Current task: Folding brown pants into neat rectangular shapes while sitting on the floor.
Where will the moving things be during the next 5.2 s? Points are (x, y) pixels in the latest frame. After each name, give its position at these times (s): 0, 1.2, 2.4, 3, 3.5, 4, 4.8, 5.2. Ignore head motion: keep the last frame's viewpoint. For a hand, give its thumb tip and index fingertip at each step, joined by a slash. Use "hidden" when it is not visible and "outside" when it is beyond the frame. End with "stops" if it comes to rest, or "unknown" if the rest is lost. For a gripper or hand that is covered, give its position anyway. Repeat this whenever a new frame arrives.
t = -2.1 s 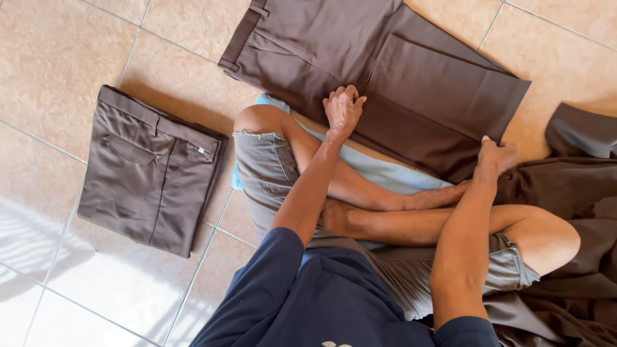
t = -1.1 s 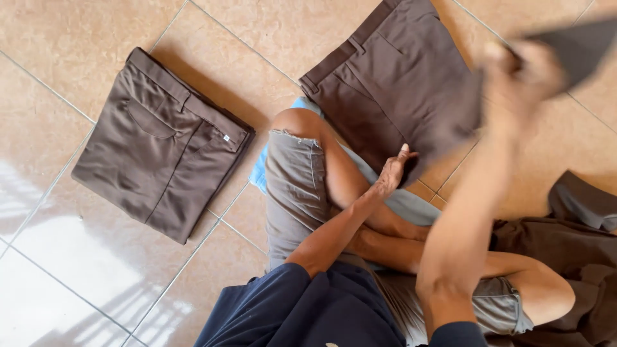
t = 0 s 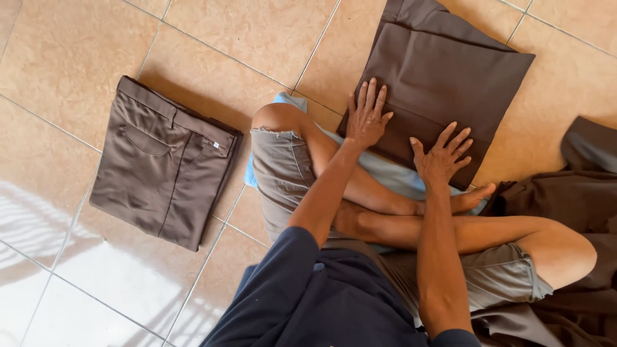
brown pants: (439, 92) (415, 45) (423, 76) (431, 78) (462, 91) (441, 95) (431, 88) (426, 85)
left hand: (396, 112)/(389, 84) (512, 13)/(527, 8) (392, 143)/(385, 115) (371, 120)/(357, 110) (374, 103)/(361, 100) (345, 118)/(342, 102) (360, 90)/(349, 78) (362, 85)/(344, 79)
right hand: (415, 137)/(454, 124) (460, 129)/(472, 129) (497, 137)/(501, 145) (414, 134)/(414, 145) (487, 145)/(498, 152) (489, 148)/(498, 145) (467, 138)/(478, 139) (471, 131)/(479, 137)

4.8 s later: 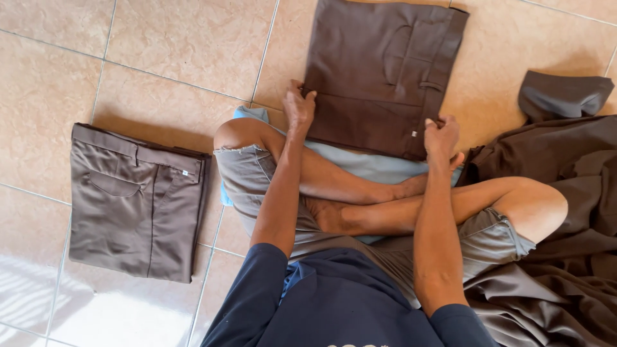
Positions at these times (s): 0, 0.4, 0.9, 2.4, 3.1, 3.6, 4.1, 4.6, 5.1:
brown pants: (383, 77) (377, 75) (378, 77) (357, 71) (118, 176) (142, 236) (151, 232) (143, 217) (143, 217)
left hand: (316, 93)/(303, 83) (316, 88)/(298, 86) (315, 85)/(298, 85) (288, 81)/(277, 77) outside (116, 329)/(119, 335) (130, 315)/(124, 333) (115, 293)/(89, 314) (286, 149)/(267, 132)
right hand: (429, 117)/(439, 116) (430, 110)/(439, 114) (429, 103)/(439, 110) (408, 71)/(418, 77) (75, 166)/(94, 162) (125, 224)/(134, 212) (138, 212)/(138, 196) (153, 166)/(150, 146) (419, 123)/(440, 115)

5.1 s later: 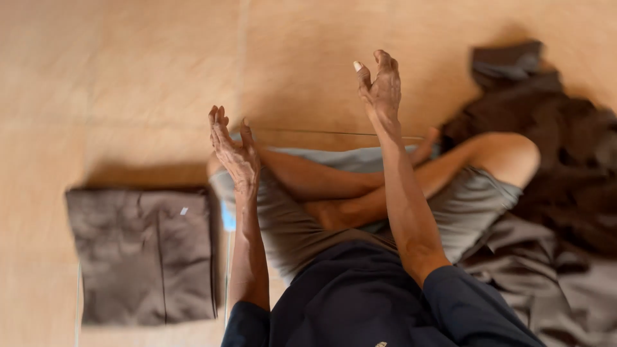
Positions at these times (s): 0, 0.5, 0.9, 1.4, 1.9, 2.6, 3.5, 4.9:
brown pants: hidden outside outside outside outside outside (495, 97) (276, 69)
left hand: (246, 124)/(223, 110) (584, 136)/(603, 101) outside outside (601, 288)/outside outside (437, 62)/(436, 67) (284, 93)/(284, 80)
right hand: (361, 68)/(376, 55) outside outside (608, 304)/outside (549, 277)/outside (571, 247)/outside (437, 95)/(504, 54) (360, 97)/(352, 54)

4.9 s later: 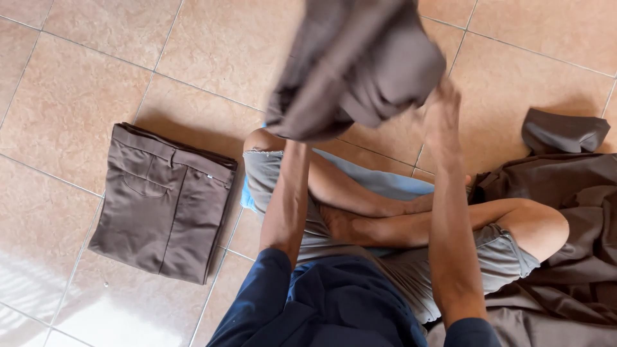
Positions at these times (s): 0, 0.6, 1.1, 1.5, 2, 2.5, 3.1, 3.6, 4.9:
brown pants: (352, 67) (395, 113) (402, 100) (421, 114) (378, 101) (379, 100) (382, 99) (371, 101) (369, 108)
left hand: (351, 93)/(356, 80) (375, 115)/(350, 97) (306, 79)/(305, 76) (293, 41)/(300, 43) (358, 120)/(352, 115) (381, 148)/(346, 119) (385, 58)/(380, 34) (371, 135)/(352, 108) (376, 164)/(362, 132)
right hand: (420, 122)/(430, 80) (444, 136)/(462, 129) (491, 131)/(488, 125) (584, 132)/(592, 108) (428, 151)/(435, 140) (414, 150)/(435, 117) (416, 176)/(419, 142) (421, 152)/(423, 152) (425, 142)/(433, 124)

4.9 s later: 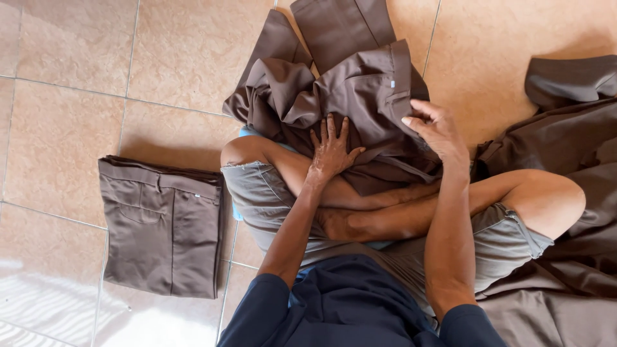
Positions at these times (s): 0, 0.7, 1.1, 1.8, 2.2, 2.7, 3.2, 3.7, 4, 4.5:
brown pants: (342, 96) (334, 101) (327, 102) (351, 108) (352, 108) (345, 106) (346, 96) (329, 92) (330, 95) (392, 48)
left hand: (365, 151)/(345, 120) (374, 125)/(372, 110) (276, 101)/(281, 108) (298, 85)/(300, 85) (289, 96)/(296, 102) (418, 132)/(417, 121) (404, 138)/(417, 124) (336, 101)/(324, 93) (427, 138)/(415, 104) (292, 43)/(286, 50)
right hand: (407, 121)/(414, 99) (395, 131)/(387, 110) (411, 156)/(421, 142) (434, 102)/(450, 95) (426, 180)/(419, 165) (419, 177)/(422, 169) (426, 160)/(433, 150) (374, 155)/(381, 152) (274, 153)/(277, 116) (403, 87)/(401, 96)

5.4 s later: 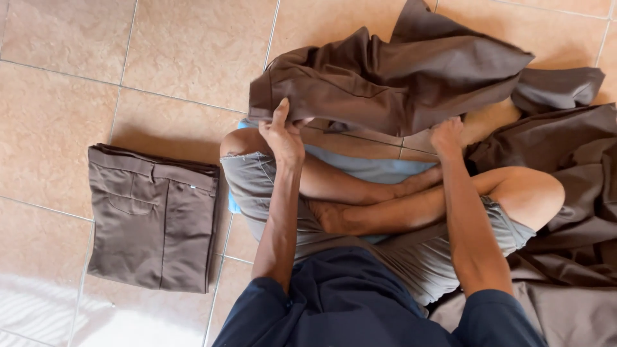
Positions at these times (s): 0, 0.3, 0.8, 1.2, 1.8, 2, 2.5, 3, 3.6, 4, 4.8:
brown pants: (395, 82) (411, 81) (397, 86) (389, 84) (379, 90) (380, 90) (382, 90) (375, 89) (378, 92) (373, 88) (384, 98)
left hand: (281, 100)/(274, 97) (280, 83)/(271, 81) (260, 106)/(258, 105) (250, 102)/(250, 101) (233, 94)/(240, 92) (235, 93)/(239, 93) (232, 95)/(241, 92) (232, 97)/(237, 95) (235, 100)/(235, 97) (236, 99)/(237, 101) (259, 95)/(255, 98)
right hand: (435, 129)/(444, 125) (543, 98)/(551, 80) (424, 132)/(430, 107) (433, 118)/(444, 107) (435, 132)/(433, 127) (446, 136)/(443, 125) (375, 132)/(371, 126) (392, 128)/(384, 123) (387, 148)/(382, 142) (408, 128)/(406, 121) (403, 118)/(395, 117)

